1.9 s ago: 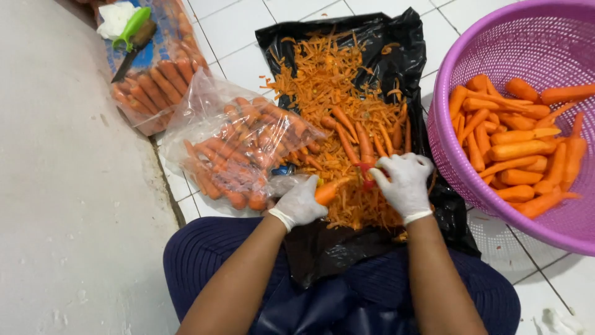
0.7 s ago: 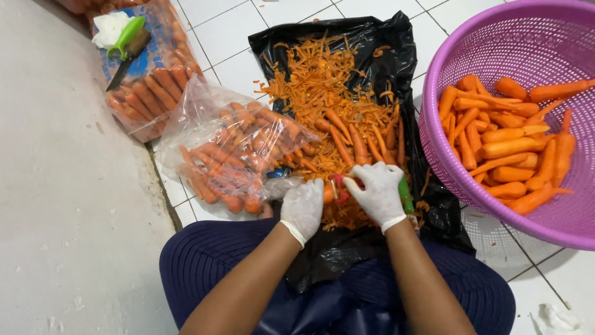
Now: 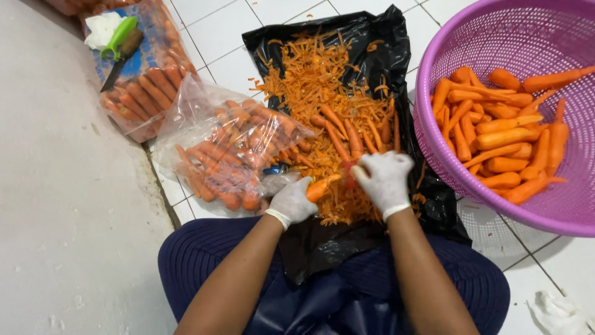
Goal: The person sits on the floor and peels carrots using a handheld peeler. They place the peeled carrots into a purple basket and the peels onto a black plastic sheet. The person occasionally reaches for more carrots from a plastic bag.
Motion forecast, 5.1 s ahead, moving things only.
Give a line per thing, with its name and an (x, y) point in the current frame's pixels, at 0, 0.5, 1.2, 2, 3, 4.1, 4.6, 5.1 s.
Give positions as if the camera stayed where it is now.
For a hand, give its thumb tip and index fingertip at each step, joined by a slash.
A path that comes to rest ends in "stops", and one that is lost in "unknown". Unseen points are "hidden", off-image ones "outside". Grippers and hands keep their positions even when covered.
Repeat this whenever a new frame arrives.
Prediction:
red peeler with green handle: (354, 174) (351, 175) (359, 168) (345, 178) (342, 179) (361, 172) stops
left hand: (314, 207)/(312, 189) (323, 206)/(324, 193) (326, 173)/(317, 171) (317, 204)/(316, 188) (318, 202)/(314, 186) (318, 195)/(312, 174) (316, 194)/(310, 170) (316, 193)/(308, 167)
right hand: (354, 168)/(362, 168) (351, 167)/(357, 169) (362, 162)/(367, 164) (345, 168)/(352, 170) (343, 170)/(350, 173) (362, 167)/(370, 165) stops

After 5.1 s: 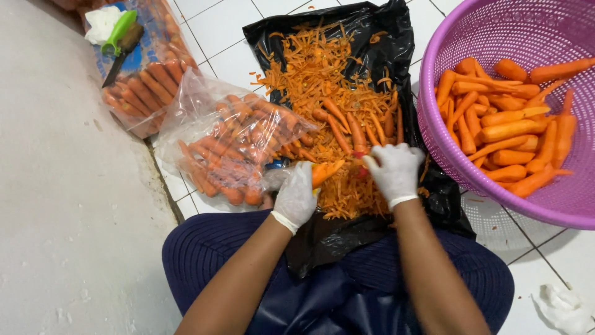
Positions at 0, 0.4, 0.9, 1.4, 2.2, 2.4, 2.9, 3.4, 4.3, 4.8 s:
red peeler with green handle: (363, 165) (341, 175) (369, 171) (364, 163) (363, 165) (338, 178) (363, 165) (355, 168) (365, 166) (364, 169)
left hand: (319, 189)/(311, 162) (317, 192)/(313, 166) (311, 178)/(314, 166) (323, 175)/(318, 166) (322, 192)/(318, 173) (322, 189)/(318, 167) (329, 183)/(320, 172) (333, 194)/(326, 174) (323, 191)/(317, 170) (319, 187)/(318, 167)
right hand: (365, 159)/(375, 158) (341, 167)/(350, 168) (371, 160)/(378, 165) (365, 157)/(370, 162) (366, 158)/(373, 157) (336, 169)/(344, 171) (366, 157)/(373, 164) (357, 160)/(364, 161) (367, 159)/(375, 160) (366, 161)/(375, 162)

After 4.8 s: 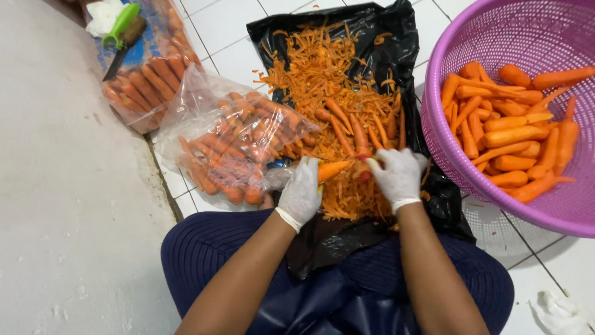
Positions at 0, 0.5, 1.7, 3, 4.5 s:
red peeler with green handle: (366, 168) (364, 164) (370, 162) (352, 171) (353, 170)
left hand: (321, 185)/(320, 165) (324, 188)/(318, 168) (327, 195)/(319, 180) (326, 191)/(320, 171) (336, 191)/(330, 182)
right hand: (369, 160)/(378, 161) (364, 161)/(377, 161) (374, 156)/(383, 158) (353, 162)/(363, 163) (352, 163)/(361, 163)

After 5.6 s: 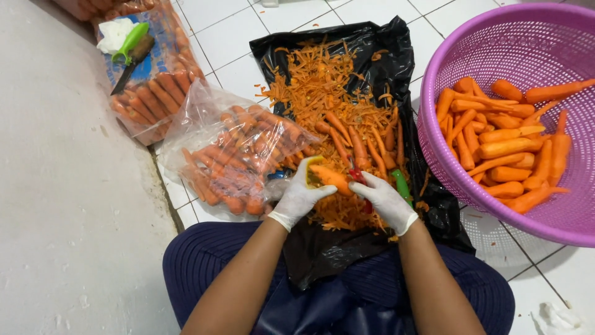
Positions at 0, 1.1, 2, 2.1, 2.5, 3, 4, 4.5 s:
thick tapered orange carrot: (331, 179) (324, 192) (332, 191) (331, 192) (331, 193) (332, 192) (328, 192) (333, 183)
red peeler with green handle: (363, 189) (344, 187) (375, 172) (364, 179) (365, 175) (376, 174) (346, 186) (367, 175)
left hand: (340, 189)/(322, 156) (332, 203)/(319, 197) (336, 199)/(322, 202) (337, 198)/(321, 201) (334, 203)/(318, 202) (333, 204)/(318, 201) (340, 205)/(328, 198) (342, 191)/(324, 185)
right hand: (347, 183)/(349, 184) (346, 183)/(350, 178) (379, 169)/(381, 165) (364, 175)/(369, 171) (369, 171)/(375, 168) (376, 171)/(381, 168) (349, 179)/(352, 175) (370, 169)/(373, 165)

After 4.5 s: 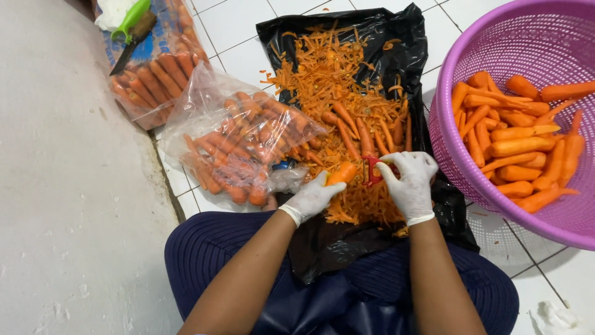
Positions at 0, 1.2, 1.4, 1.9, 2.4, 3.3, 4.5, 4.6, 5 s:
red peeler with green handle: (375, 170) (375, 169) (362, 177) (380, 171) (358, 176) (362, 177) (360, 178) (364, 178) (383, 169)
left hand: (349, 186)/(330, 179) (342, 189)/(333, 183) (341, 190)/(331, 186) (339, 193)/(329, 188) (341, 190)/(331, 184) (346, 196)/(338, 179) (340, 193)/(335, 171) stops
right hand: (379, 165)/(382, 161) (378, 162)/(383, 160) (362, 170)/(368, 168) (384, 166)/(388, 163) (361, 169)/(366, 167) (363, 168)/(365, 166) (362, 171)/(366, 169) (366, 170)/(372, 168) (386, 164)/(389, 161)

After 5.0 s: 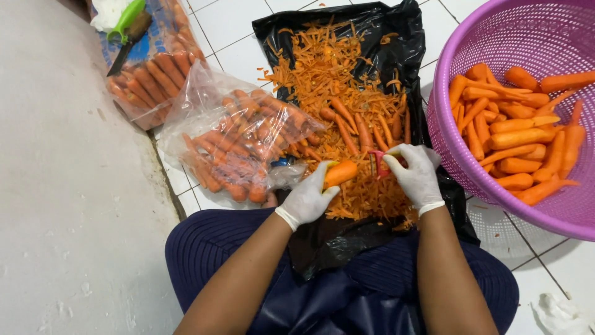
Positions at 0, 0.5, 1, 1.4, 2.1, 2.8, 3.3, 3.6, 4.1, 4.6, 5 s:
red peeler with green handle: (381, 164) (366, 169) (376, 167) (347, 181) (366, 171) (374, 167) (370, 167) (354, 173) (366, 165) stops
left hand: (338, 188)/(336, 164) (344, 186)/(337, 162) (343, 187)/(335, 166) (341, 187)/(335, 168) (343, 184)/(331, 168) (340, 187)/(328, 165) (340, 184)/(331, 166) (339, 186)/(329, 170) (344, 189)/(329, 170) (340, 188)/(332, 177) (346, 196)/(340, 185)
right hand: (385, 159)/(388, 155) (367, 160)/(370, 157) (376, 161)/(381, 158) (346, 171)/(351, 169) (367, 161)/(370, 159) (378, 161)/(383, 159) (375, 160)/(381, 159) (357, 165)/(362, 163) (372, 158)/(371, 163) (365, 157)/(373, 164) (365, 159)/(371, 164)

